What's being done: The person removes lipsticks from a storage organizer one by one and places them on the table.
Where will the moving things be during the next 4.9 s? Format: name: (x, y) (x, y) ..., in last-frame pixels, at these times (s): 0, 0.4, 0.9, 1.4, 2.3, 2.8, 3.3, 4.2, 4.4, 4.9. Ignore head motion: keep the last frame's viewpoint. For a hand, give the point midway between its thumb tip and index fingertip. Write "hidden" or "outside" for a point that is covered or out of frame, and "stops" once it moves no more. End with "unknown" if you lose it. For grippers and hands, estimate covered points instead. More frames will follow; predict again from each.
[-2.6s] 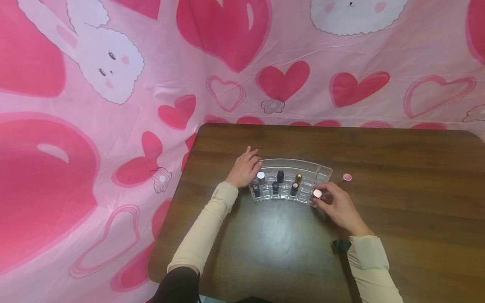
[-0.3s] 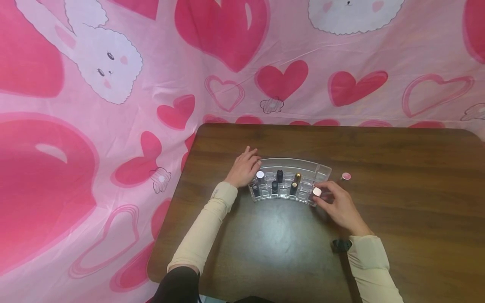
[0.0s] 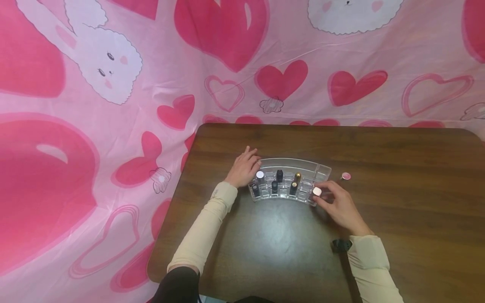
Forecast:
brown lipstick with square rose-gold top: (315, 194) (316, 194) (316, 193) (317, 193) (321, 191) (324, 190) (328, 190) (341, 190) (344, 190) (351, 191)
right hand: (316, 195) (316, 195) (317, 194) (319, 193) (322, 191) (326, 190) (330, 190) (342, 190) (346, 191) (354, 190)

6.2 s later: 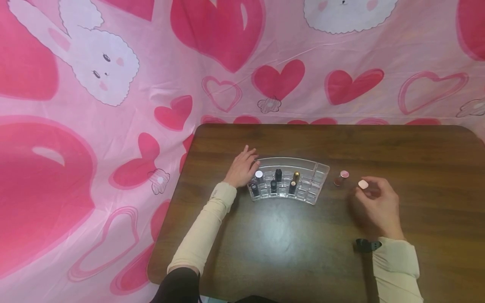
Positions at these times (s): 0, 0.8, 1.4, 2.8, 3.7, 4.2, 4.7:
right hand: (363, 186) (367, 184) (367, 185) (369, 182) (371, 179) (380, 172) (369, 169)

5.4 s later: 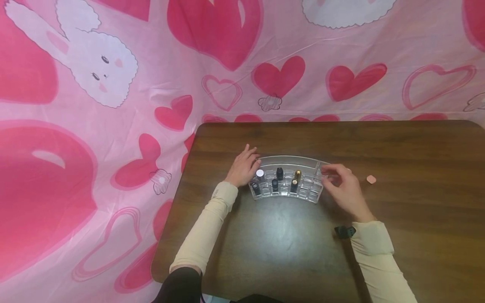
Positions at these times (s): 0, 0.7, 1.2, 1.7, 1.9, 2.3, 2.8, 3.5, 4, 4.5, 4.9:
right hand: (324, 175) (304, 176) (299, 175) stops

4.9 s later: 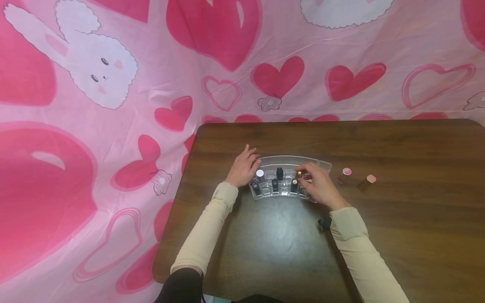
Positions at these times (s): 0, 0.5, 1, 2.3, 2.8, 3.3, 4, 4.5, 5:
slim shiny gold lipstick: (299, 175) (300, 175) (301, 175) (303, 174) (305, 174) (308, 172) (315, 172) (324, 171) (335, 171)
right hand: (299, 176) (299, 176) (301, 177) (303, 174) (305, 175) (308, 175) (316, 175) (324, 174) (335, 172)

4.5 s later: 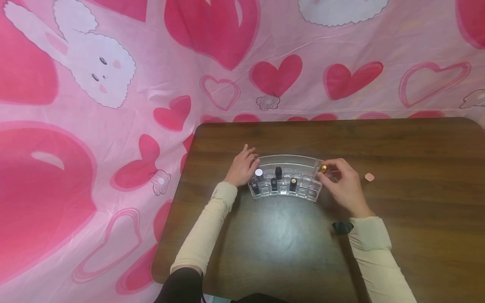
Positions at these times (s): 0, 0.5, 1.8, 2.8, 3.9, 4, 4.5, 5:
slim shiny gold lipstick: (323, 169) (333, 168) (360, 166) (383, 168) (399, 172) (400, 173) (401, 175) (399, 179)
right hand: (323, 172) (334, 169) (361, 166) (385, 168) (400, 171) (401, 172) (402, 174) (399, 179)

